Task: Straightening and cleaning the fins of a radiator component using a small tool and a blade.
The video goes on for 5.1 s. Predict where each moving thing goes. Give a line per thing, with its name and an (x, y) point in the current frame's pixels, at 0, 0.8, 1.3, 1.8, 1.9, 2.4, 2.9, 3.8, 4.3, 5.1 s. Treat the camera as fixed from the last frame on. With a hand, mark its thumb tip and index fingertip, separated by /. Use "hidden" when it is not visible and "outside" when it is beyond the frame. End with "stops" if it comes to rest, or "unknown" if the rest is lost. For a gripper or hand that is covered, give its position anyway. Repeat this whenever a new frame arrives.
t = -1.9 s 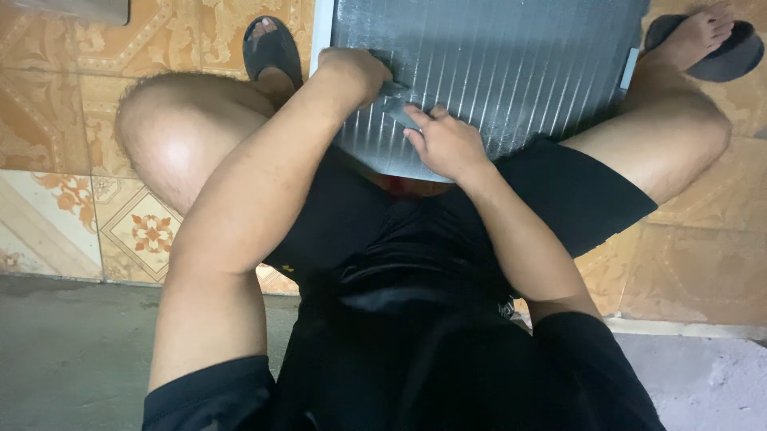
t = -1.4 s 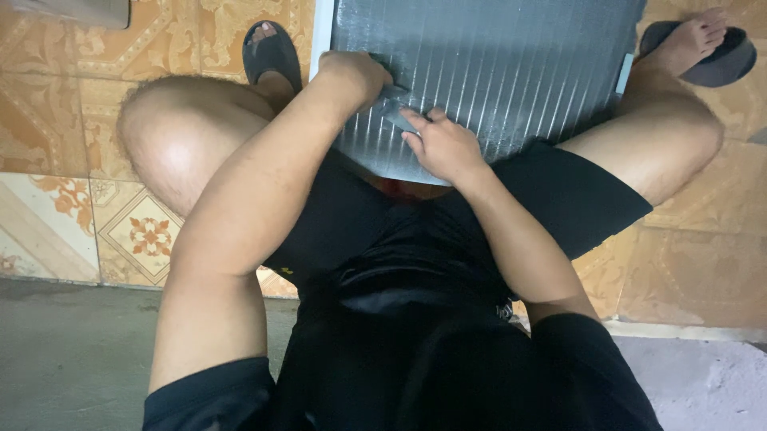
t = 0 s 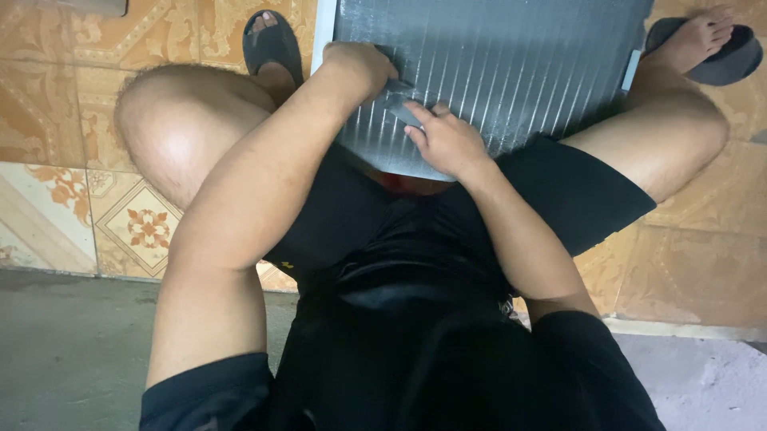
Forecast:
left hand: (354, 97)/(388, 81) (366, 82)/(388, 84) (363, 90)/(384, 85) (362, 81)/(384, 85) (355, 90)/(382, 83) (365, 85)/(384, 85) (357, 88)/(385, 85) (364, 88)/(391, 82) (362, 91)/(384, 86) (364, 84)/(387, 80)
right hand: (412, 129)/(410, 102) (412, 126)/(418, 102) (413, 129)/(418, 100) (412, 130)/(417, 99) (413, 128)/(418, 98) (408, 125)/(417, 99) (407, 127)/(431, 114) (409, 128)/(429, 107) stops

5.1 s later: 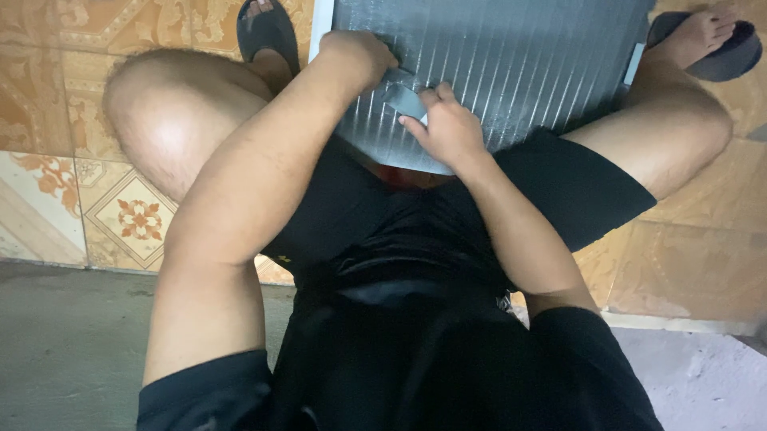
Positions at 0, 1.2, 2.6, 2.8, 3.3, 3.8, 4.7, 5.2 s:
dark pointed blade: (400, 75) (400, 70) (397, 77) (397, 78) (396, 75) (400, 78) (394, 70) (392, 62)
small flat gray tool: (407, 102) (418, 114) (415, 110) (415, 108) (414, 103) (413, 106) (410, 112) (409, 120)
right hand: (410, 119)/(427, 93) (422, 136)/(441, 108) (421, 133)/(435, 107) (418, 128)/(433, 107) (415, 123)/(431, 101) (411, 127)/(432, 103) (409, 132)/(428, 107) (410, 137)/(424, 113)

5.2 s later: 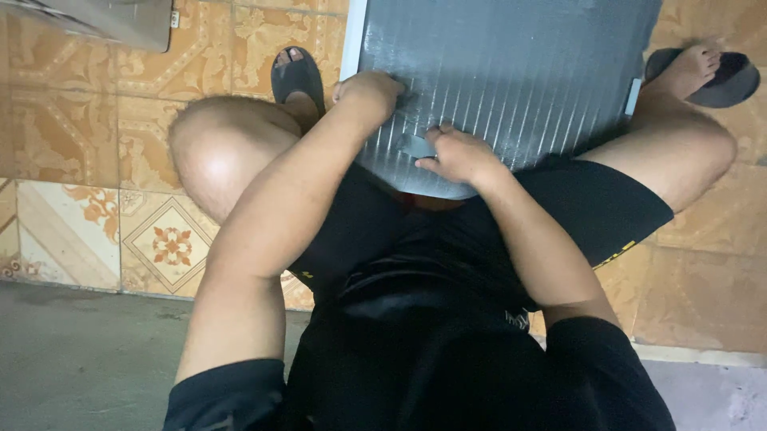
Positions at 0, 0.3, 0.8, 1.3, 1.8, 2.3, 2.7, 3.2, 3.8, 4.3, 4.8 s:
dark pointed blade: (404, 97) (412, 105) (410, 113) (408, 110) (406, 106) (408, 108) (405, 108) (409, 109) stops
small flat gray tool: (419, 147) (420, 152) (424, 148) (441, 140) (438, 137) (438, 137) (433, 133) (429, 134) stops
left hand: (383, 103)/(392, 100) (367, 116)/(407, 98) (367, 120)/(401, 110) (373, 116)/(403, 107) (370, 106)/(399, 101) (370, 108)/(401, 106) (370, 112)/(397, 100) (369, 117)/(399, 107) (378, 115)/(396, 112) stops
right hand: (421, 163)/(433, 141) (423, 171)/(429, 141) (433, 170)/(437, 143) (444, 157)/(450, 129) (438, 149)/(453, 140) (436, 152)/(454, 140) (430, 148)/(446, 122) (429, 149)/(445, 126) (424, 146)/(438, 123) (425, 143)/(442, 124) (424, 140)/(443, 143)

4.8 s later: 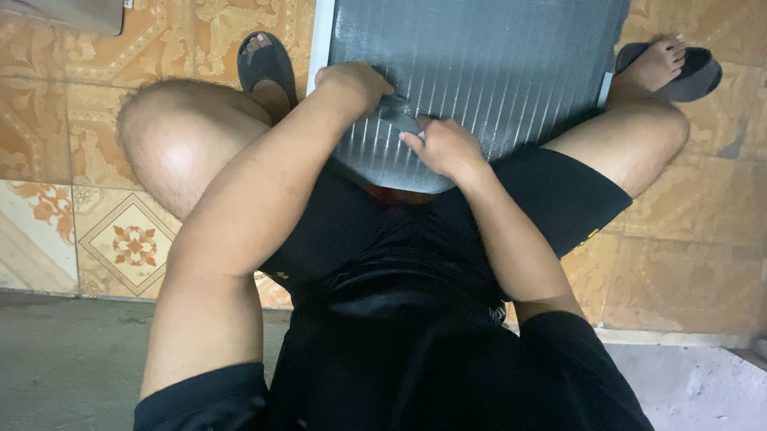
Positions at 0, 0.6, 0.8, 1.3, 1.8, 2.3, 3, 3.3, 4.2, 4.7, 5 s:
right hand: (404, 132)/(423, 136) (403, 137)/(421, 128) (405, 137)/(424, 130) (404, 140)/(423, 128) (403, 146)/(426, 136) (407, 148)/(426, 130) (410, 144)/(426, 129) (409, 142)/(427, 120) (408, 139)/(428, 127) stops

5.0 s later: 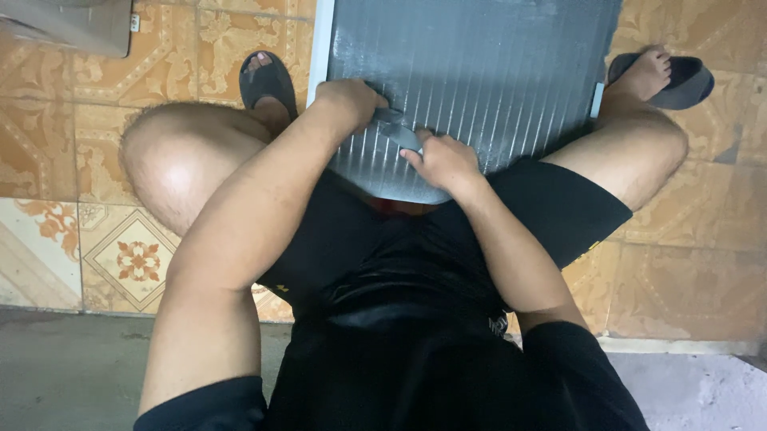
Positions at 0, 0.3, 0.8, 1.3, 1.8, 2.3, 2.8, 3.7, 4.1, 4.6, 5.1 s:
left hand: (353, 116)/(381, 111) (353, 116)/(383, 110) (354, 115)/(384, 106) (348, 120)/(382, 106) (360, 116)/(387, 83) (346, 122)/(381, 106) (351, 115)/(377, 109) (348, 113)/(377, 110) (348, 120)/(376, 108) (349, 113)/(373, 110) (347, 112)/(372, 114)

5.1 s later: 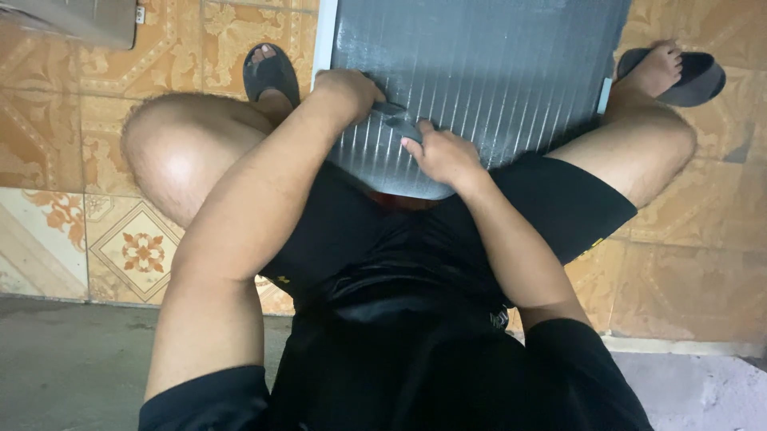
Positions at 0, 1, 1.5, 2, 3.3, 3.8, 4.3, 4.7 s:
dark pointed blade: (387, 108) (389, 113) (393, 113) (391, 114) (390, 110) (387, 95) (376, 88) (382, 81)
left hand: (353, 106)/(377, 108) (353, 114)/(378, 108) (353, 117)/(373, 117) (354, 114)/(383, 112) (351, 120)/(367, 115) (371, 81)/(360, 99) (350, 96)/(348, 99) (358, 86)/(365, 82)

